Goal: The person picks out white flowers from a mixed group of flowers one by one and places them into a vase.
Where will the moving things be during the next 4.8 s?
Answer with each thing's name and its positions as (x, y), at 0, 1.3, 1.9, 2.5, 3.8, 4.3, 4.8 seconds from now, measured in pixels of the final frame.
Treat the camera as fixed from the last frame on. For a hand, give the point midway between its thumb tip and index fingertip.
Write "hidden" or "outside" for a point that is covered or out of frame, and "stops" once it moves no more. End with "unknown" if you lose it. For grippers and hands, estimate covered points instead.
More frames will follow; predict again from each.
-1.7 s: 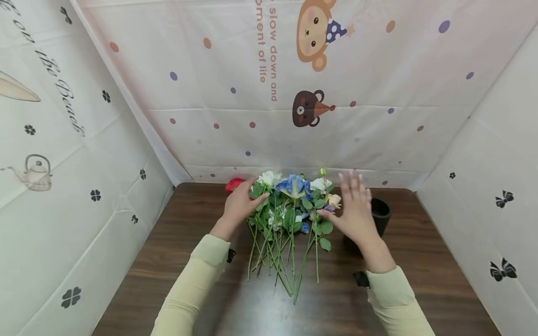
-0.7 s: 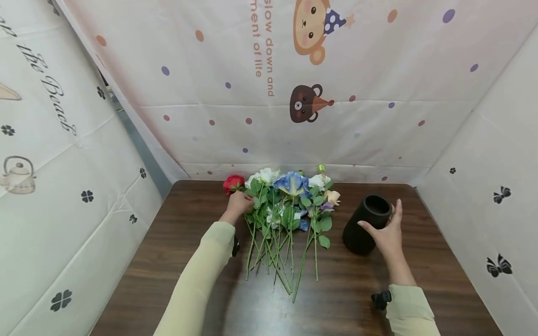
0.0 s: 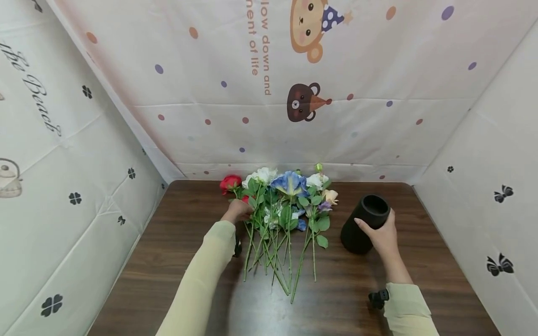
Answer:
large white rose: (265, 176) (265, 168) (272, 153) (295, 155) hidden hidden (354, 169)
left hand: (253, 213) (257, 208) (260, 205) (273, 209) unknown

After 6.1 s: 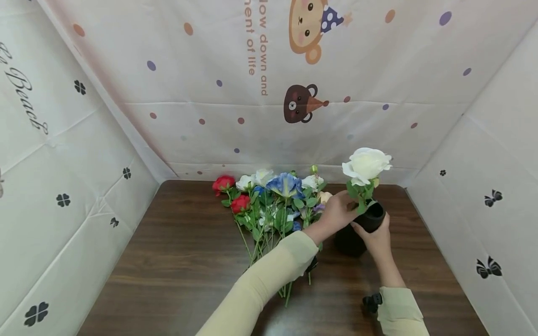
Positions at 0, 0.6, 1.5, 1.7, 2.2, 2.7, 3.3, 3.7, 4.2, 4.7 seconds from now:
large white rose: (367, 166) (353, 161) stops
white multi-bloom flower stem with buds: (312, 183) (312, 183) (312, 183) (312, 183) (312, 183) (312, 183) (312, 183) (311, 183) (315, 177) (314, 171)
left hand: (368, 206) (364, 202) (345, 190) (328, 195) (309, 217) (313, 226) (312, 230) (308, 228) (311, 223) (309, 217)

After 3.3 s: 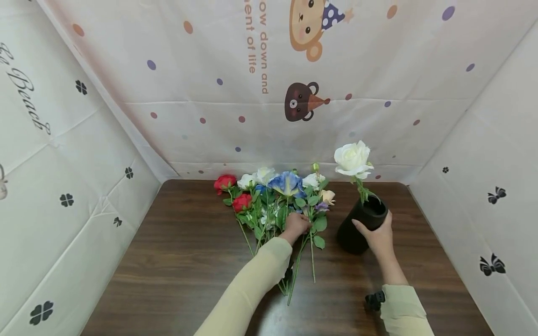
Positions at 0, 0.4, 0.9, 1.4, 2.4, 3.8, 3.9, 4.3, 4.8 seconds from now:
white multi-bloom flower stem with buds: (314, 181) (313, 181) (316, 175) (315, 169) (289, 135) (337, 155) (342, 156) (356, 154) (344, 156)
left hand: (314, 228) (310, 226) (313, 221) (310, 215) (298, 197) unknown

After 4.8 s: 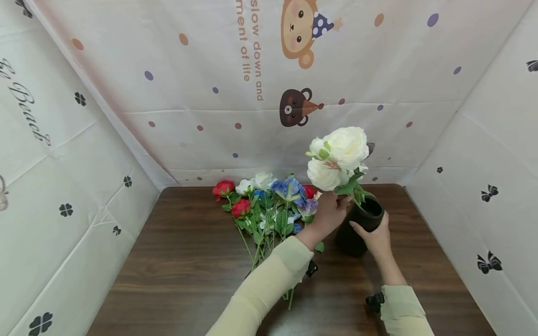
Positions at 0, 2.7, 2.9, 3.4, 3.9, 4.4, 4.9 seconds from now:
white multi-bloom flower stem with buds: (339, 159) (348, 190) stops

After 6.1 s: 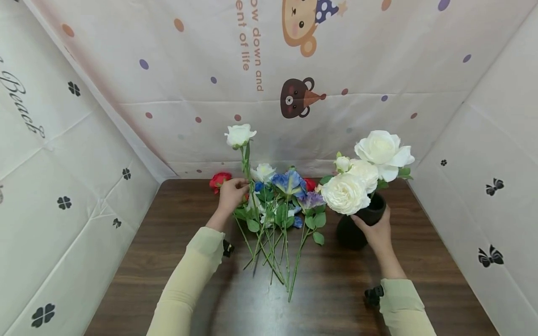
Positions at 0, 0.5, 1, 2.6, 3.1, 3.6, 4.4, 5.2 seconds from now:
smaller white rose: (240, 136) (246, 121) (242, 102) (318, 126) (322, 132) (311, 115) (305, 105) (324, 136)
left hand: (250, 184) (254, 175) (262, 167) (334, 182) (329, 182) (330, 177) (333, 174) (346, 181)

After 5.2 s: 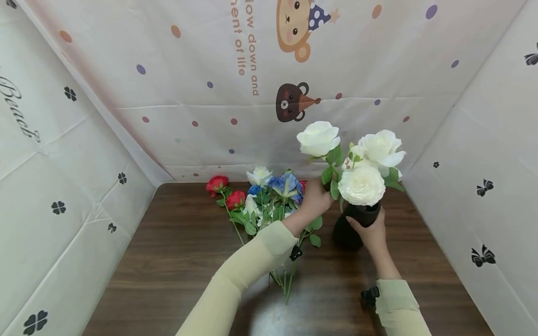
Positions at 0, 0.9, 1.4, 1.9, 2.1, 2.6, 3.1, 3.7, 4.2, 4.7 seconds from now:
smaller white rose: (319, 139) (314, 148) (334, 145) (333, 165) (331, 166) (332, 175) stops
left hand: (341, 183) (337, 184) (352, 181) (358, 192) (357, 196) (357, 204) (333, 219) (273, 205) (260, 228) (260, 232)

